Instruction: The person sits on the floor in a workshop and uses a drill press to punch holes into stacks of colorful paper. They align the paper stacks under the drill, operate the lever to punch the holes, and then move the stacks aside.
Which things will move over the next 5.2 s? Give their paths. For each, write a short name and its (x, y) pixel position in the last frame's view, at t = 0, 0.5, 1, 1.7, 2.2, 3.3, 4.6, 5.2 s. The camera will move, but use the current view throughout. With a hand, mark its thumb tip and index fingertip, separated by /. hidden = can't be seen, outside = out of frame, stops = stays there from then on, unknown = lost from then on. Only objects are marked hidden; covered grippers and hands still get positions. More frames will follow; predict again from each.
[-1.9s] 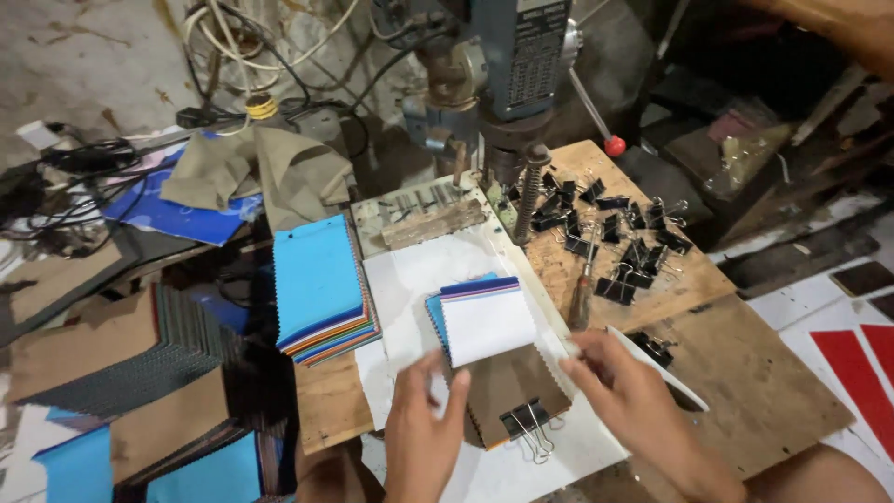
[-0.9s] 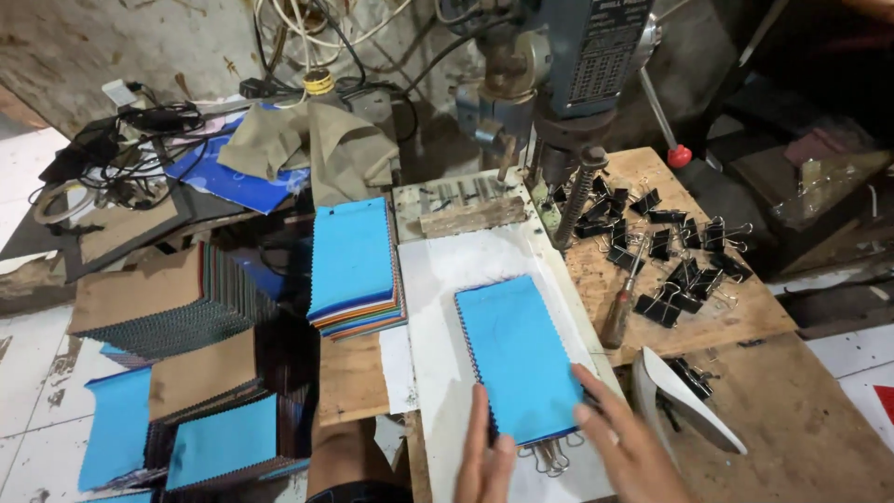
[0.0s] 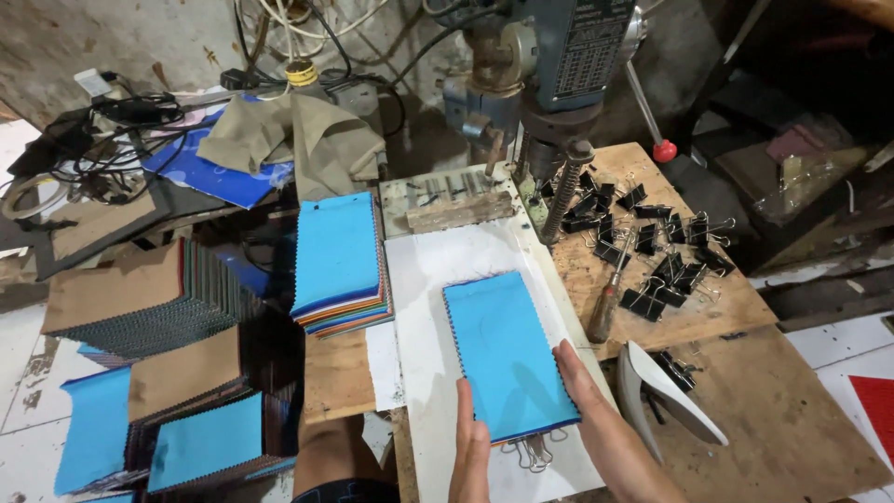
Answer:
clipped stack of blue-topped swatches: (508, 355) (497, 341) (483, 322) (487, 256) (485, 244) stops
left hand: (478, 412)/(461, 383) (463, 419)/(450, 365) (497, 422)/(465, 379) (446, 308)/(442, 273) (456, 292)/(439, 253) (446, 282)/(419, 259) (440, 294)/(439, 269) (524, 279)/(508, 236)
right hand: (583, 363)/(565, 341) (555, 378)/(553, 339) (553, 303)/(527, 277) (550, 278)/(556, 258) (552, 266)/(558, 245) (563, 238)/(560, 237) (559, 267)/(559, 248) (557, 267)/(562, 251)

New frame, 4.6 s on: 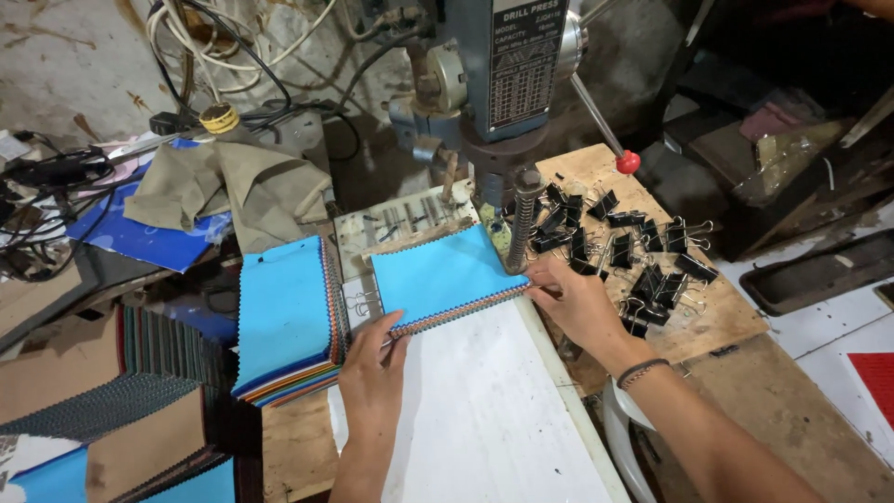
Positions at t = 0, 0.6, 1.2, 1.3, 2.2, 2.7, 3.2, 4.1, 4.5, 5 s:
drill press lever with red knobs: (598, 116) (598, 116) (598, 116) (598, 116) outside (670, 31) (628, 116) (591, 122) stops
left hand: (404, 342)/(400, 314) (492, 318)/(469, 273) (509, 308)/(481, 242) (509, 307)/(480, 243) stops
right hand: (531, 296)/(529, 275) (528, 296)/(532, 277) (527, 296)/(528, 278) (526, 296)/(527, 277) outside outside/(736, 43) (668, 151)/(657, 169) (600, 163)/(615, 168) (596, 158)/(608, 164) (594, 156)/(606, 164)

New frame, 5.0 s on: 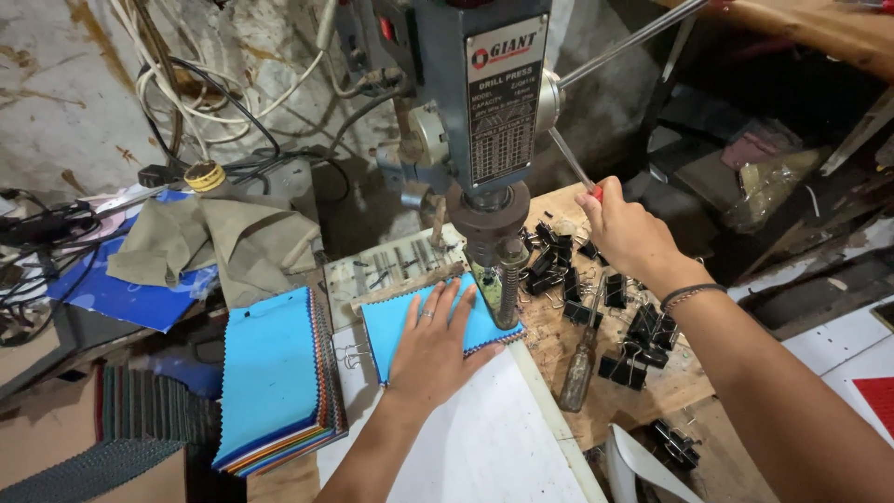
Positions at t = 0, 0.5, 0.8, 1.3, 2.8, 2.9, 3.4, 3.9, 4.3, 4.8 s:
clipped stack of blue-topped swatches: (440, 324) (451, 341) (451, 341) (451, 341) (438, 328) (439, 329) (438, 330) (441, 329) stops
drill press lever with red knobs: (573, 158) (566, 160) (588, 133) (586, 115) (596, 88) (595, 88) (602, 91) (613, 92) (609, 98) (611, 102)
left hand: (499, 347)/(472, 289) (495, 307)/(487, 274) (616, 104)/(629, 6) (587, 124)/(624, 26) (442, 335)/(430, 306) stops
right hand: (582, 197)/(594, 202) (581, 196)/(589, 203) (581, 201)/(576, 180) (693, 38)/(668, 69) (604, 76)/(677, 107) (604, 79)/(681, 108) (607, 77)/(681, 116) (625, 56)/(671, 122) (628, 69)/(664, 134) (633, 72)/(674, 140)

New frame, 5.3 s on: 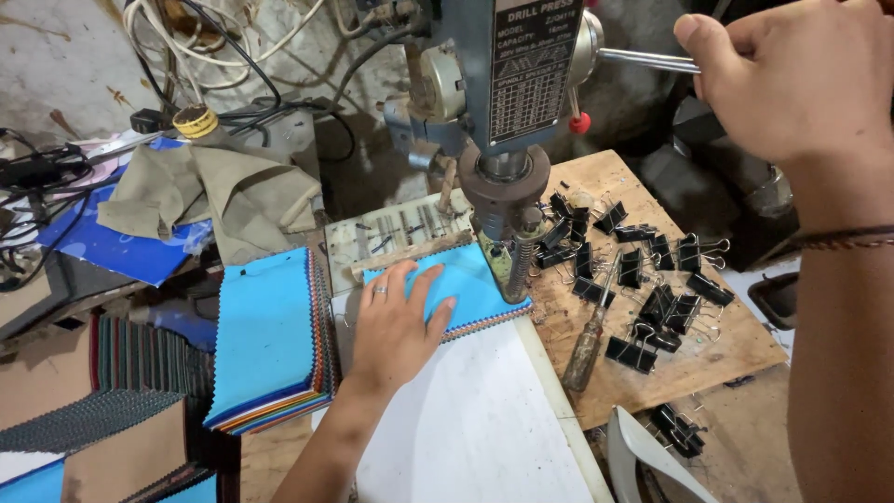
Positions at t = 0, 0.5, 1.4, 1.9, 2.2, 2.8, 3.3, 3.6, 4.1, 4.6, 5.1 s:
drill press lever with red knobs: (650, 60) (647, 64) (646, 72) (645, 77) (646, 81) (650, 84) (649, 84) (649, 85) (627, 78) (638, 85) (636, 95)
right hand: (687, 20)/(719, 98) (685, 30)/(747, 109) (689, 37)/(701, 113) (692, 41)/(700, 124) (691, 47)/(690, 122) (701, 47)/(689, 125) (703, 44)/(685, 128) (704, 45)/(684, 125) (642, 83)/(726, 139) (641, 105)/(723, 156) (637, 106)/(710, 161)

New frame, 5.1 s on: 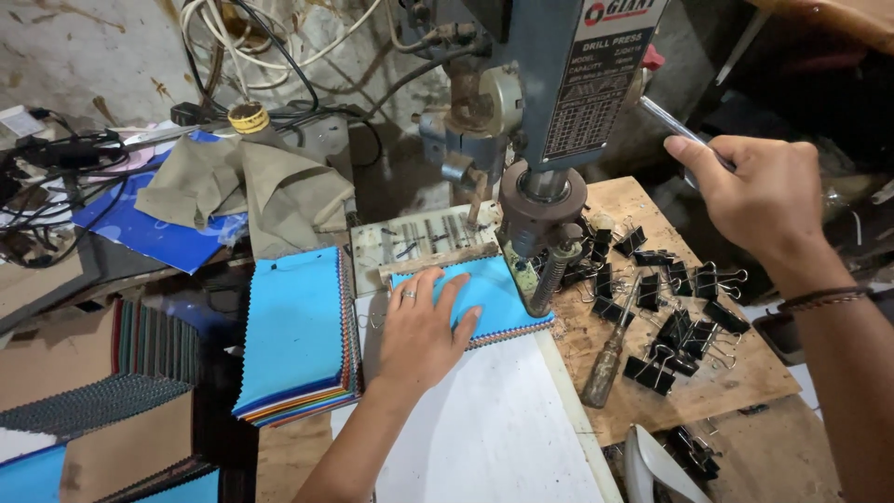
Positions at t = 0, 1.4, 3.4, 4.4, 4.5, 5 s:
cloth-wrapped bottle with yellow neck: (286, 182) (286, 182) (290, 182) (419, 268) (422, 267) (428, 264)
left hand: (475, 308)/(464, 278) (474, 307)/(463, 277) (303, 174)/(217, 152) (414, 274)/(441, 253) (422, 268)/(442, 255) (429, 269)/(446, 252)
right hand: (674, 136)/(743, 192) (670, 139)/(715, 202) (684, 169)/(680, 146) (673, 154)/(714, 208) stops

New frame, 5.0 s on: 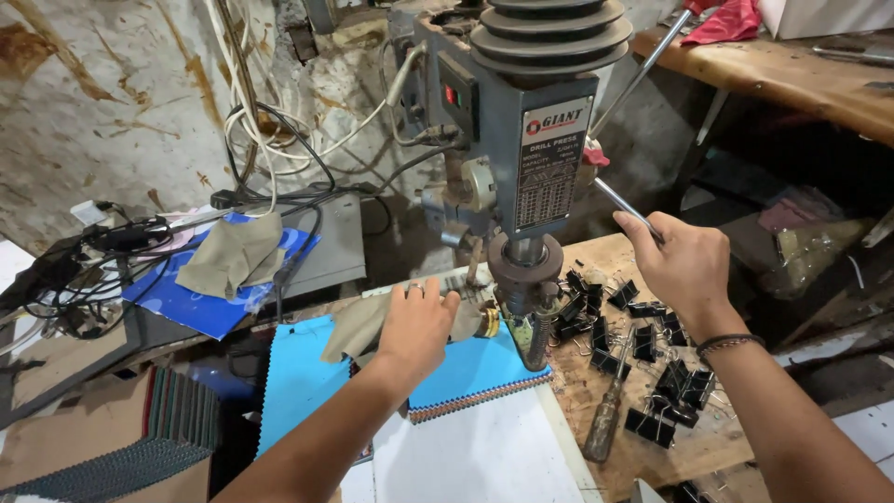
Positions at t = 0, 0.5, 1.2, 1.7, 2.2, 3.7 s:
cloth-wrapped bottle with yellow neck: (425, 320) (425, 321) (407, 288) (317, 244) (328, 232) (332, 238)
left hand: (425, 324)/(440, 308) (427, 326)/(441, 305) (404, 323)/(404, 280) (335, 227)/(298, 216) (336, 222)/(311, 215) (483, 400)/(478, 364)

